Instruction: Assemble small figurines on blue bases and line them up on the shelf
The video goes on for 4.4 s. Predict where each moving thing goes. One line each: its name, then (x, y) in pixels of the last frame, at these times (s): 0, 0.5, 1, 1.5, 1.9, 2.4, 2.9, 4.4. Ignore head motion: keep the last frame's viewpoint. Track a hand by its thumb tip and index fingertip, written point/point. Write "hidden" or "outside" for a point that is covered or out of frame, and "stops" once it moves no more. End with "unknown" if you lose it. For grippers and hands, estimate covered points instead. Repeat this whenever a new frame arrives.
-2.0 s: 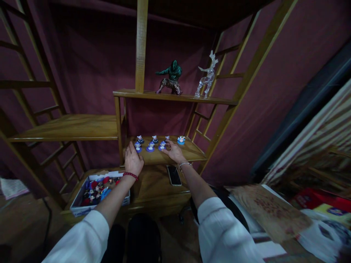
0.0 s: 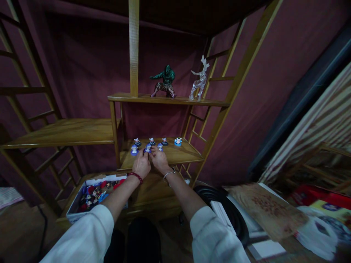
right hand: (150, 154)/(150, 148) (150, 154)/(149, 147) (153, 151)/(150, 146) (142, 140)/(139, 135) (136, 143)/(132, 138) (138, 143)/(136, 142) (138, 142)/(136, 141) (138, 141)/(137, 136)

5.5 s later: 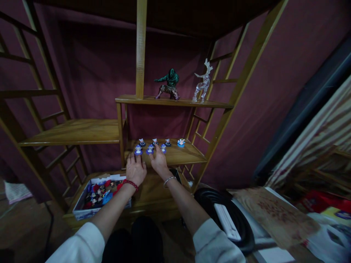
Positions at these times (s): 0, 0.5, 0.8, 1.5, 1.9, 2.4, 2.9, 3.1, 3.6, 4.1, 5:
left hand: (144, 162)/(140, 155) (146, 159)/(142, 151) (147, 159)/(143, 150) (147, 158)/(142, 151) (147, 158)/(142, 151) (147, 158)/(142, 151) (147, 158)/(141, 150) (147, 157)/(141, 150) (147, 157)/(142, 150) (143, 159)/(141, 153) (147, 163)/(148, 161)
right hand: (152, 154)/(155, 144) (149, 154)/(154, 142) (148, 154)/(154, 143) (149, 153)/(153, 143) (148, 153)/(152, 144) (148, 153)/(152, 143) (148, 152)/(151, 143) (148, 152)/(151, 143) (148, 152)/(150, 143) (156, 153)/(159, 145) (160, 151)/(163, 147)

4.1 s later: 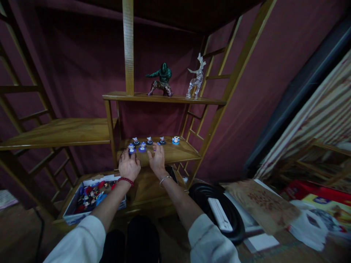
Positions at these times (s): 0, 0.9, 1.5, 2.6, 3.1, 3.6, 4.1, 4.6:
left hand: (136, 159)/(135, 152) (141, 162)/(142, 160) (140, 162)/(142, 160) (140, 166)/(143, 161) (138, 174)/(143, 164) (133, 183)/(140, 172) (119, 198)/(127, 188) (110, 213)/(115, 205)
right hand: (150, 152)/(153, 144) (154, 150)/(158, 145) (153, 149)/(156, 145) (161, 156)/(160, 152) (158, 162)/(154, 160) (140, 181)/(136, 181) (125, 195)/(120, 193) (120, 203)/(115, 203)

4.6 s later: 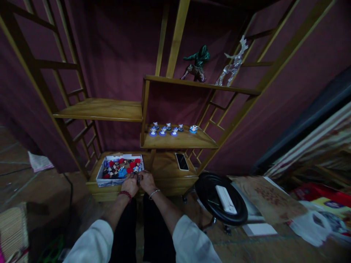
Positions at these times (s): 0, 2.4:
left hand: (135, 182)/(138, 178) (124, 175)/(127, 176)

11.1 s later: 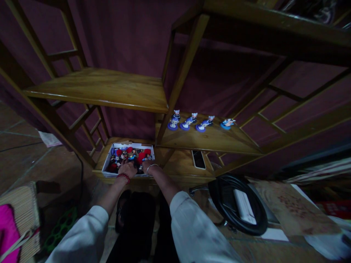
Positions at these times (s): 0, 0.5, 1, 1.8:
left hand: (135, 166)/(135, 167) (124, 162)/(125, 162) (116, 160)/(119, 157) (117, 165)/(120, 160)

